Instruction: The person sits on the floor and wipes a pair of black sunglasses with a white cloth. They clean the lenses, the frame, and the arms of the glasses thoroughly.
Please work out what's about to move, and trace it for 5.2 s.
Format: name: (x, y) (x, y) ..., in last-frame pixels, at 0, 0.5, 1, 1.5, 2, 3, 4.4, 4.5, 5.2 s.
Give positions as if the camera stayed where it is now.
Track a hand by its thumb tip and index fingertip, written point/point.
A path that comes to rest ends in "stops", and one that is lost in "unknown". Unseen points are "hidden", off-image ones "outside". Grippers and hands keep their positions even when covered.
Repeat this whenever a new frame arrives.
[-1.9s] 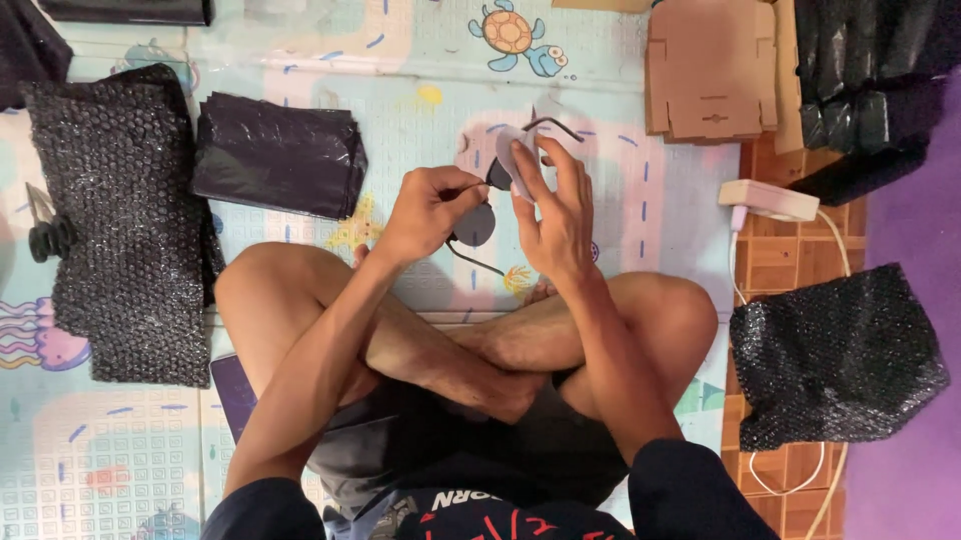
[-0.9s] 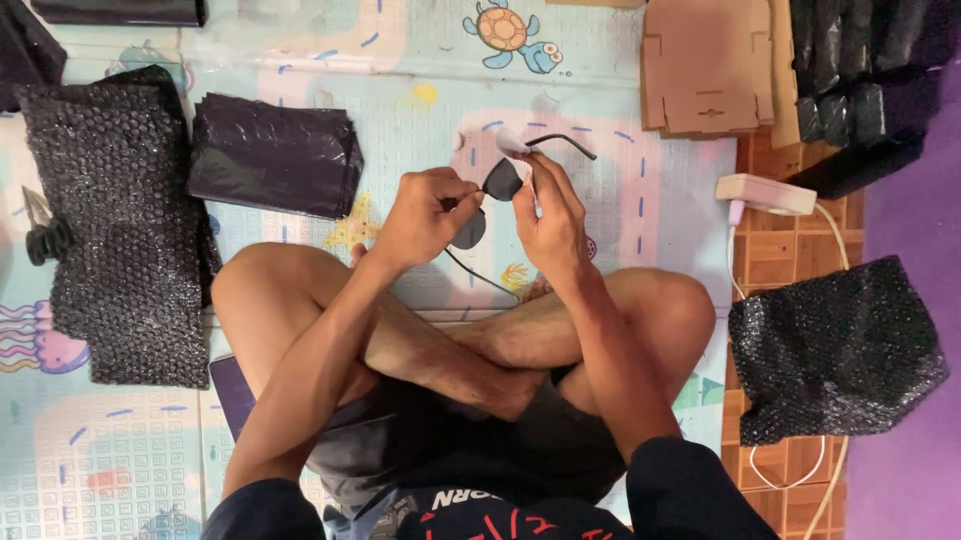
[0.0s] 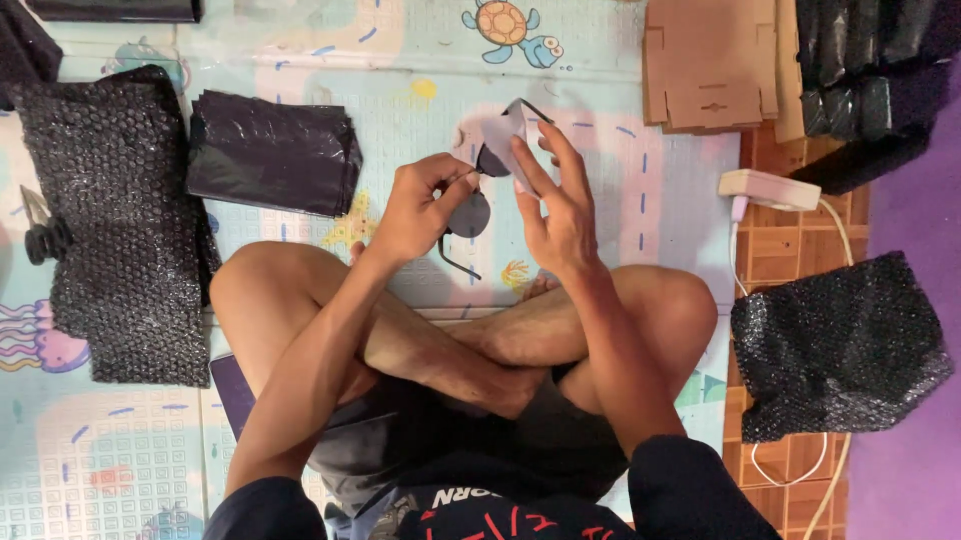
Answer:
white cloth: (510, 144) (505, 144) (499, 153) (544, 155) (525, 144) (497, 155) (595, 141) (621, 137) (501, 163)
right hand: (523, 180)/(518, 141) (513, 178)/(494, 141) (513, 171)/(497, 188) (560, 172)/(549, 191) (528, 179)/(516, 138) (510, 193)/(492, 163) (609, 157)/(610, 132) (620, 166)/(605, 154) (521, 190)/(499, 155)

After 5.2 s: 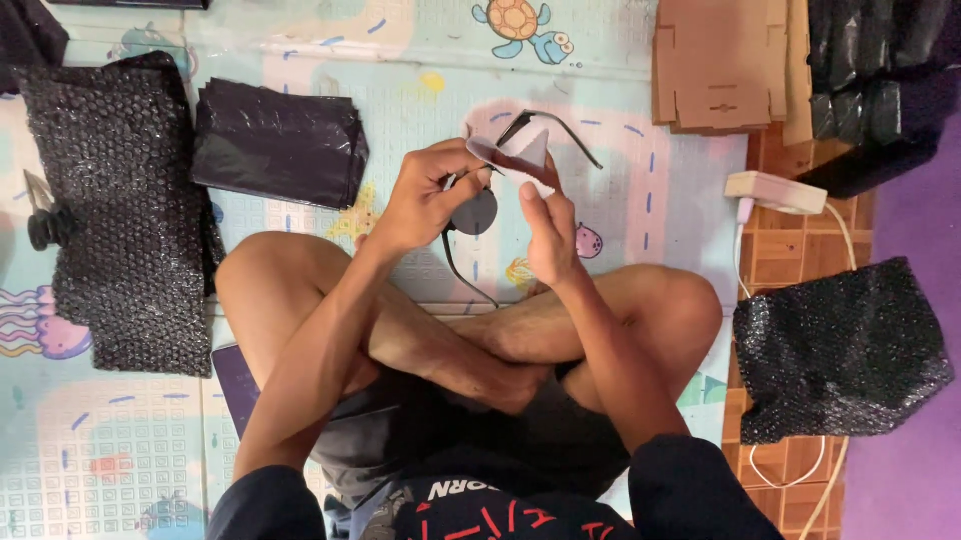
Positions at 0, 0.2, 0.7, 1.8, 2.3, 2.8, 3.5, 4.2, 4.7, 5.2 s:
white cloth: (514, 156) (522, 147) (525, 146) (581, 126) (538, 145) (511, 141) (521, 163) (542, 140) (527, 139) (539, 140)
right hand: (533, 184)/(512, 149) (541, 173)/(513, 138) (543, 170)/(516, 135) (606, 143)/(626, 112) (545, 178)/(536, 128) (522, 180)/(510, 136) (552, 167)/(536, 197) (549, 171)/(545, 126) (538, 179)/(523, 139) (539, 177)/(520, 142)

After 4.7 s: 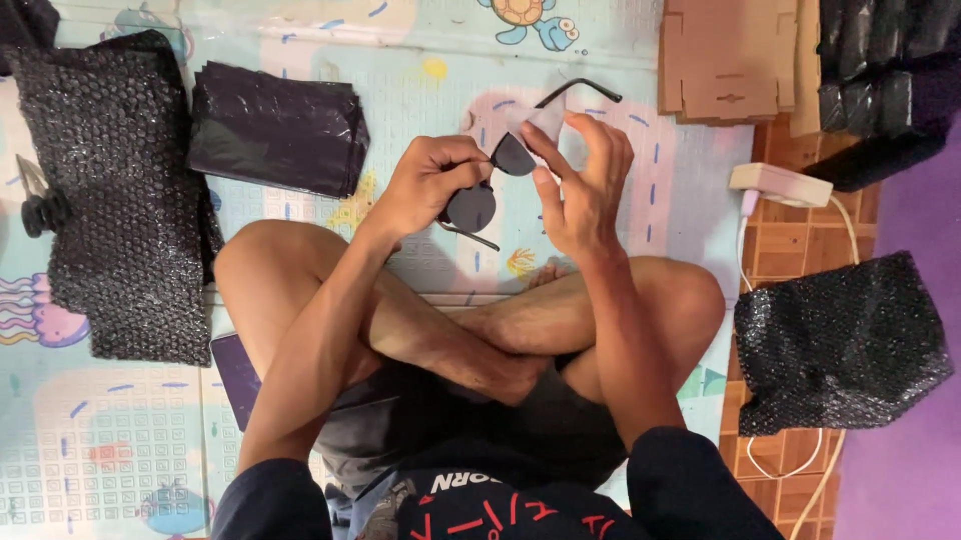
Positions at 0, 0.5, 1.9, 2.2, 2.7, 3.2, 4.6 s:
white cloth: (533, 127) (545, 129) (507, 140) (511, 142) (511, 130) (521, 151) (505, 141)
right hand: (543, 169)/(529, 127) (545, 167)/(525, 131) (522, 195)/(501, 146) (523, 190)/(507, 148) (527, 173)/(507, 133) (552, 148)/(508, 184) (523, 165)/(519, 202)

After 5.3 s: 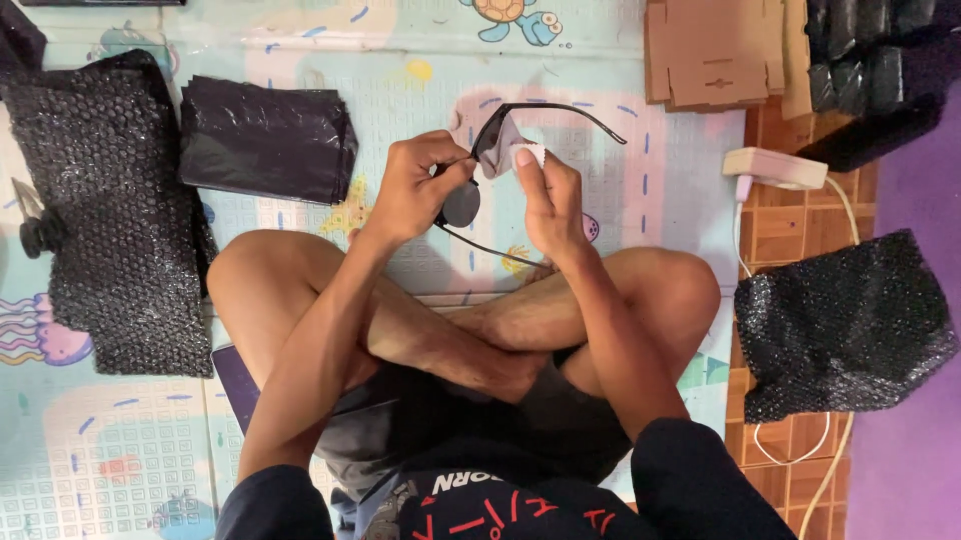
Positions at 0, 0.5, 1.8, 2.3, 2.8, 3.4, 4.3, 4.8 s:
black sunglasses: (473, 166) (479, 155) (496, 214) (475, 271) (461, 245) (487, 176) (476, 182) (476, 194)
white cloth: (508, 147) (626, 111) (508, 190) (511, 226) (493, 203) (510, 141) (504, 150) (500, 168)
left hand: (475, 158)/(469, 181) (470, 150)/(474, 170) (497, 208)/(472, 233) (471, 259)/(476, 277) (456, 239)/(432, 268) (483, 159)/(492, 176) (470, 159)/(474, 185) (478, 176)/(478, 201)
right hand: (527, 155)/(522, 187) (647, 140)/(631, 121) (515, 158)/(535, 158) (481, 223)/(536, 167) (480, 173)/(497, 172) (503, 148)/(550, 122) (498, 142)/(565, 142) (466, 160)/(507, 179)

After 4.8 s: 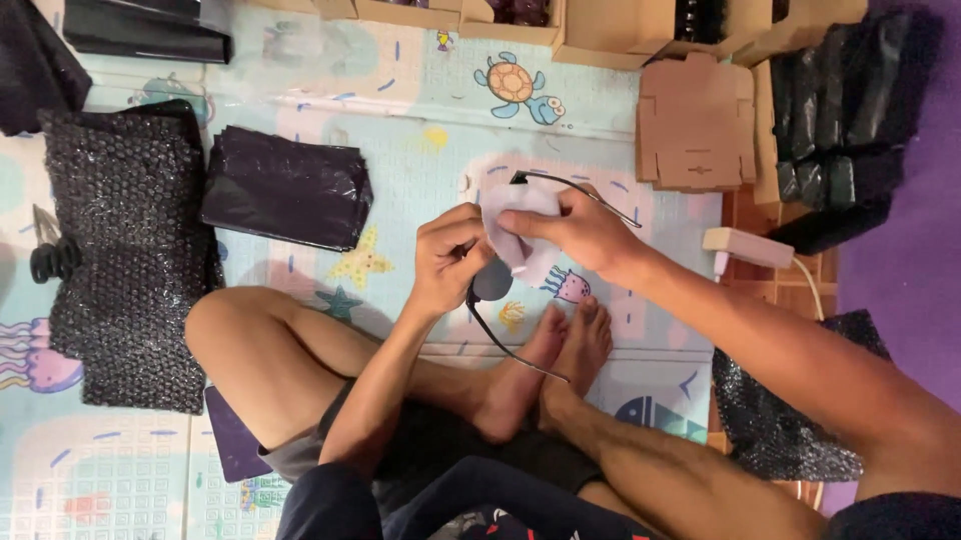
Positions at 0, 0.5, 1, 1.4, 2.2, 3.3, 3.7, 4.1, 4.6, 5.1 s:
black sunglasses: (499, 249) (478, 228) (492, 229) (496, 243) (491, 239) (494, 246) stops
white cloth: (520, 228) (584, 184) (607, 148) (520, 192) (524, 206) (525, 214) (526, 220) (532, 203) (522, 220) (519, 202)
left hand: (502, 234)/(499, 255) (473, 217)/(476, 240) (488, 221)/(487, 245) (499, 232)/(496, 255) (490, 229)/(486, 251) (491, 231)/(492, 253) (499, 237)/(496, 257) (492, 228)/(494, 248) (490, 228)/(491, 252) (496, 233)/(490, 256)
right hand: (492, 220)/(524, 237) (574, 175)/(585, 170) (619, 173)/(611, 210) (545, 232)/(513, 191) (550, 216)/(527, 237) (538, 260)/(508, 227) (545, 264)/(509, 229) (563, 240)/(531, 206) (556, 260)/(520, 231) (537, 246)/(501, 216)

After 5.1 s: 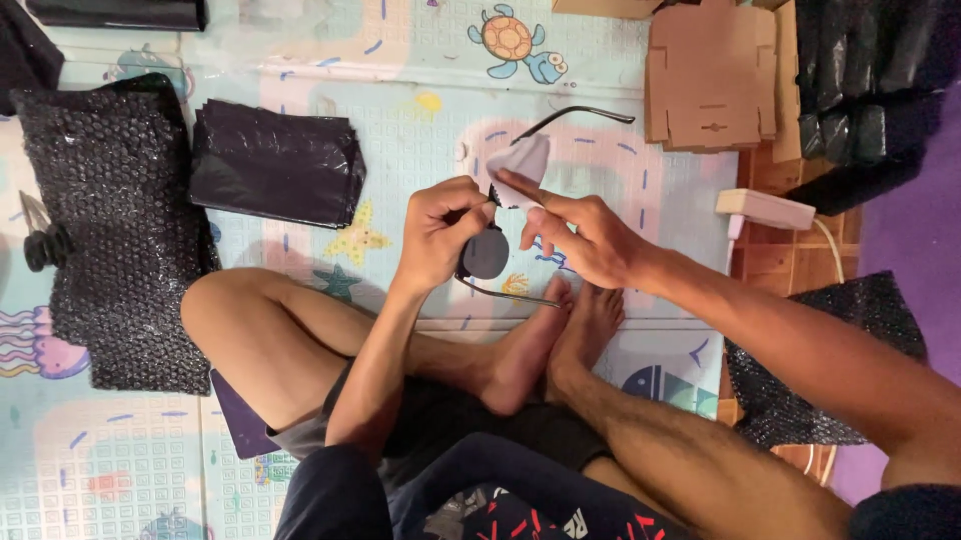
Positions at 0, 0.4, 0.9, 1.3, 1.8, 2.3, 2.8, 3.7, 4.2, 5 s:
white cloth: (518, 170) (514, 190) (586, 160) (590, 125) (519, 172) (520, 185) (551, 160) (614, 171) (526, 170) (513, 182)
right hand: (537, 217)/(498, 186) (537, 187)/(520, 228) (589, 167)/(576, 186) (613, 144)/(594, 168) (537, 216)/(495, 177) (541, 234)/(552, 238) (570, 201)/(533, 160) (608, 195)/(627, 214) (554, 216)/(551, 202) (542, 192)/(530, 247)

